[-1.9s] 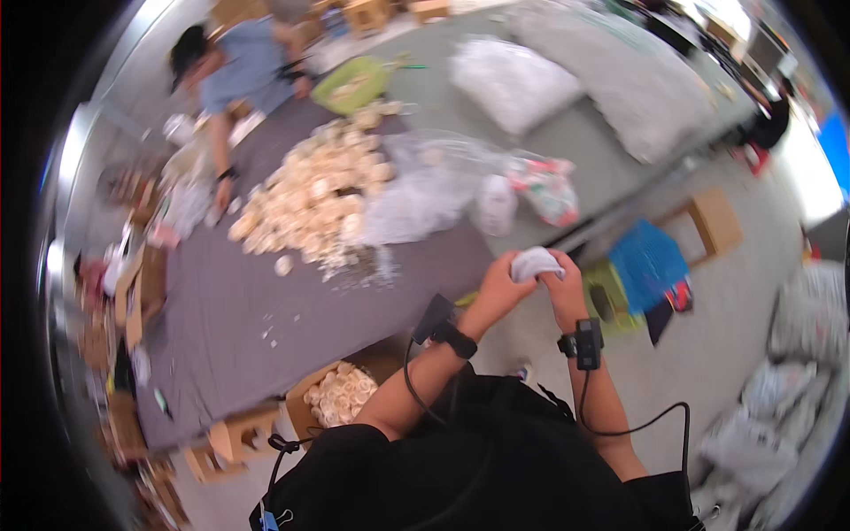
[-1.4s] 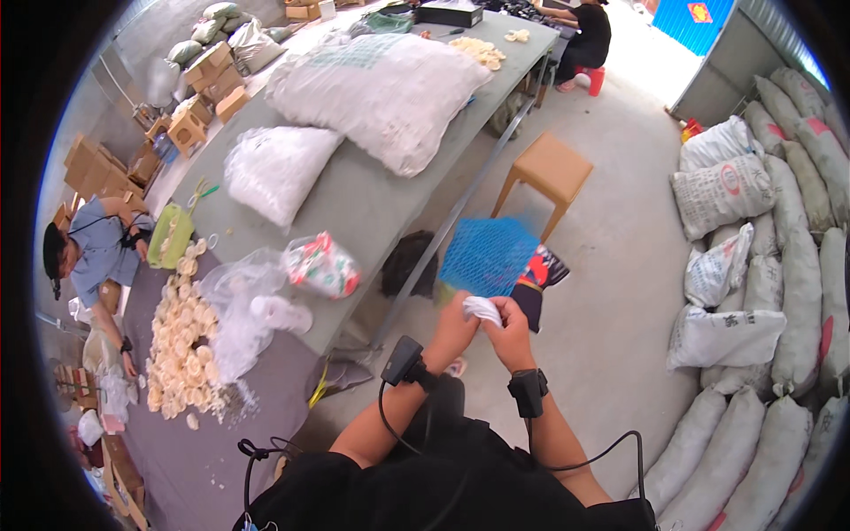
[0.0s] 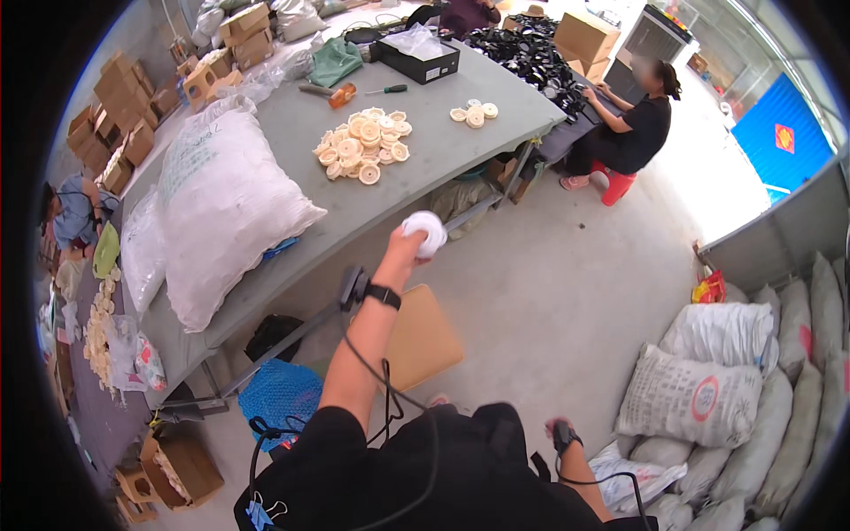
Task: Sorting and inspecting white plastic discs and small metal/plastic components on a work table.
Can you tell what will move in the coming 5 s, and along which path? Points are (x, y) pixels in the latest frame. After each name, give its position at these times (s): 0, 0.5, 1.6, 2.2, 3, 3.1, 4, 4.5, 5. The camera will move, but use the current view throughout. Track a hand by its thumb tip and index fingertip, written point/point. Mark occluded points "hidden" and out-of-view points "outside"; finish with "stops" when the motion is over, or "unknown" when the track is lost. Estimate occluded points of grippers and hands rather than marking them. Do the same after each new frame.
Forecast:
bunch of white plastic rings: (424, 232) (443, 140) (444, 134) (444, 134) hidden hidden hidden hidden hidden
clear plastic bag of small parts: (122, 365) (122, 365) (122, 365) (122, 365) (122, 365) (122, 365) (125, 359) (126, 342) (119, 349)
left hand: (419, 235)/(419, 226) (444, 137)/(433, 137) (463, 311)/(461, 311) outside outside outside (111, 389)/(108, 386) (110, 373)/(107, 367) (108, 367)/(104, 359)
right hand: (547, 421)/(545, 423) (573, 293)/(572, 297) (461, 237)/(461, 239) (434, 415)/(432, 415) (210, 469)/(211, 466) (184, 457)/(184, 453) (124, 359)/(126, 355) (114, 329)/(116, 325) (110, 339)/(107, 332)

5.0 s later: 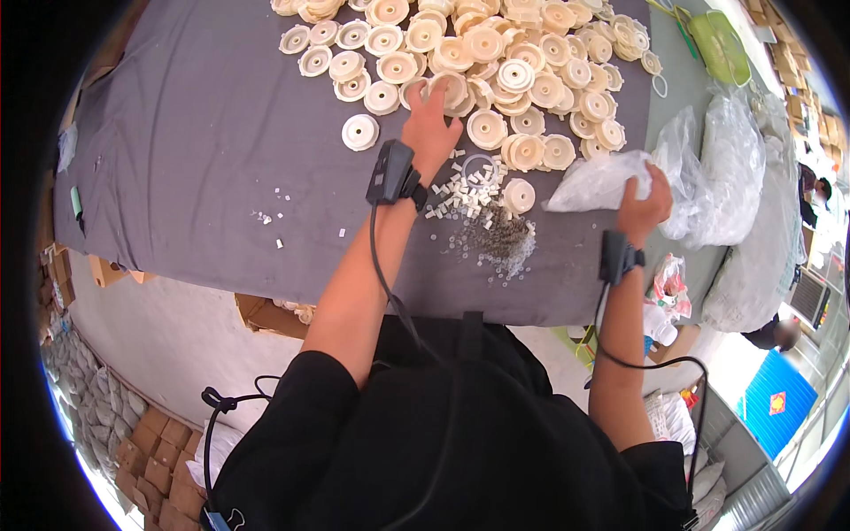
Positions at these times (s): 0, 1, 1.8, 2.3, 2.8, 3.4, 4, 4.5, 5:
cream plastic disc: (518, 195) (518, 195) (518, 195) (518, 195) (518, 195) (518, 195) (521, 212) (542, 166) (543, 170)
left hand: (462, 123)/(446, 86) (462, 163)/(472, 138) (481, 151)/(479, 120) (481, 199)/(488, 168) (474, 186)/(472, 151) (455, 206)/(450, 179) (472, 231)/(459, 196) (482, 212)/(471, 175) (490, 226)/(498, 199)
right hand: (634, 178)/(646, 166) (566, 132)/(567, 130) (517, 137)/(515, 124) (499, 178)/(491, 158) (484, 146)/(481, 121) (533, 173)/(538, 154) (513, 225)/(517, 198) (542, 190)/(557, 170) (506, 224)/(520, 202)

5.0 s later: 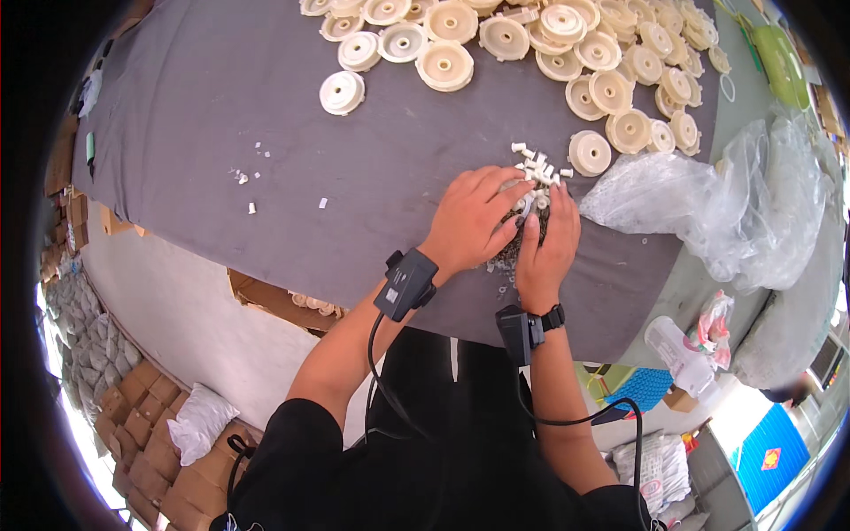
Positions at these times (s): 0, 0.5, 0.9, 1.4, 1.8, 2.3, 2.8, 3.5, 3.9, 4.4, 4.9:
handful of metal springs with a white ring: (523, 228) (529, 227) (537, 233) (534, 221) (525, 218) (523, 220) (527, 218) (599, 205) (598, 211) (581, 227) (585, 275)
left hand: (511, 216)/(525, 180) (520, 206)/(537, 191) (527, 197)/(545, 190) (517, 179)/(510, 146) (506, 199)/(504, 162) (511, 201)/(520, 174) (504, 176)/(526, 163) (590, 183)/(601, 174) (594, 187)/(607, 184) (604, 208)/(617, 209) (625, 277)/(636, 277)
right hand: (532, 217)/(555, 189) (560, 199)/(548, 176) (580, 199)/(551, 180) (581, 197)/(555, 175) (574, 205)/(557, 180) (549, 197)/(534, 172) (568, 190)/(537, 164) (628, 200)/(605, 173) (627, 206)/(604, 178) (630, 238)/(622, 218) (633, 295)/(629, 273)

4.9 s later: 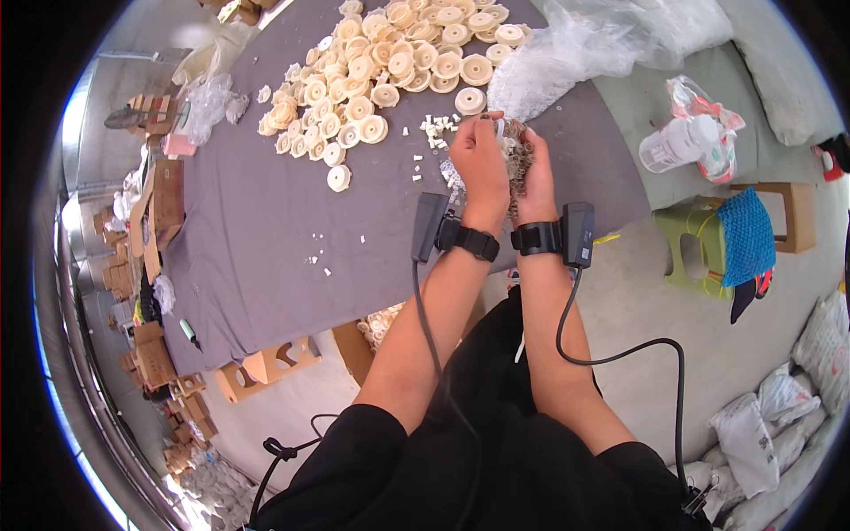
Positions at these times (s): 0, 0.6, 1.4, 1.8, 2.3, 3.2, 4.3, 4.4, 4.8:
handful of metal springs with a white ring: (515, 157) (661, 219) (807, 327) (823, 330) (848, 304) hidden hidden hidden hidden
left hand: (484, 121)/(501, 118) (661, 180)/(670, 180) (823, 307)/(821, 312) (837, 316)/(835, 320) unknown
right hand: (532, 131)/(512, 123) (678, 199)/(668, 185) (815, 327)/(817, 316) (828, 332)/(832, 322) unknown

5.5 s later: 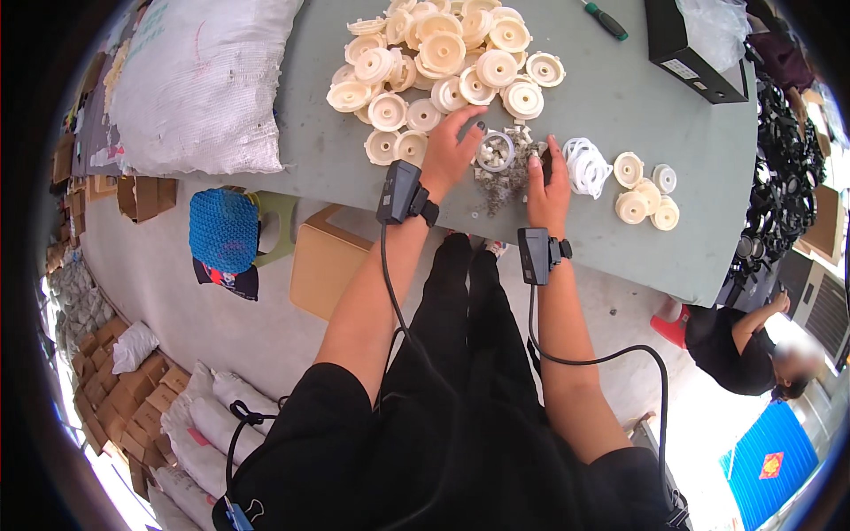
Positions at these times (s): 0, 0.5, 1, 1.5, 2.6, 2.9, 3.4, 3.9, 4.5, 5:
left hand: (477, 129)/(483, 110) (503, 150)/(505, 126) (499, 147)/(502, 123) (456, 217)/(450, 197) (390, 376)/(389, 378) (385, 401)/(387, 401) (270, 380)/(273, 376) (226, 370)/(227, 369) (135, 246)/(138, 247) (119, 207)/(122, 209)
right hand: (533, 161)/(550, 139) (511, 158)/(530, 129) (506, 156)/(518, 127) (520, 231)/(535, 207) (507, 280)/(511, 277) (378, 294)/(384, 295) (288, 292)/(293, 286) (166, 266)/(168, 262) (115, 151)/(120, 138) (116, 119)/(118, 106)

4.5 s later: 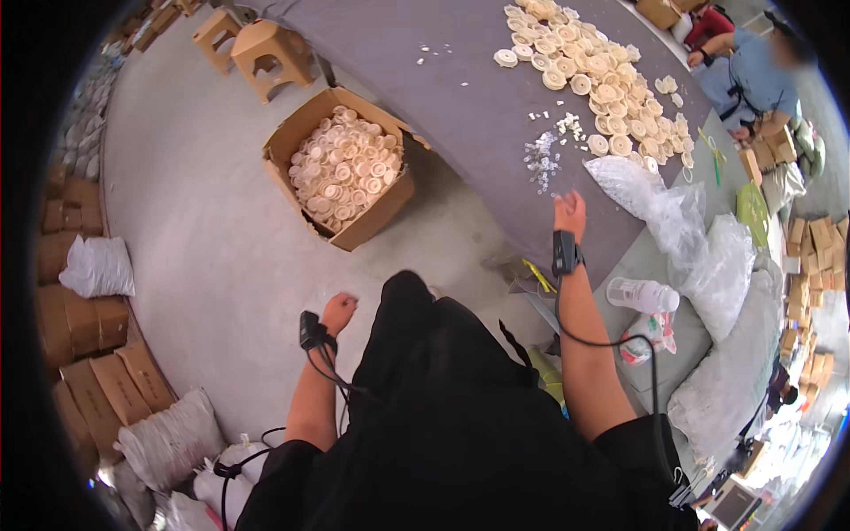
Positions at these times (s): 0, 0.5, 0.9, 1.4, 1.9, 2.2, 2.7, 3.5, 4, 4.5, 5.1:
handful of small white bushings and washers: (570, 129) (574, 130) (552, 126) (531, 126) (544, 162) (536, 161) (546, 162) (527, 154) (552, 156) (573, 145) (575, 136)
left hand: (352, 304)/(353, 306) (366, 201)/(361, 208) (426, 153)/(430, 154) (402, 163)/(405, 167) (486, 115)/(489, 114) (523, 139)/(526, 134) (529, 168)/(541, 144) (519, 140)/(521, 133) (519, 138)/(522, 135) (565, 123)/(581, 134) (568, 118)/(585, 122)
right hand: (556, 198)/(569, 193) (564, 133)/(588, 132) (543, 127)/(550, 115) (525, 128)/(529, 119) (556, 128)/(564, 125) (539, 149)/(541, 149) (531, 187)/(560, 156) (526, 159)/(532, 145) (547, 150)/(550, 146) (586, 132)/(583, 130) (596, 132)/(583, 123)

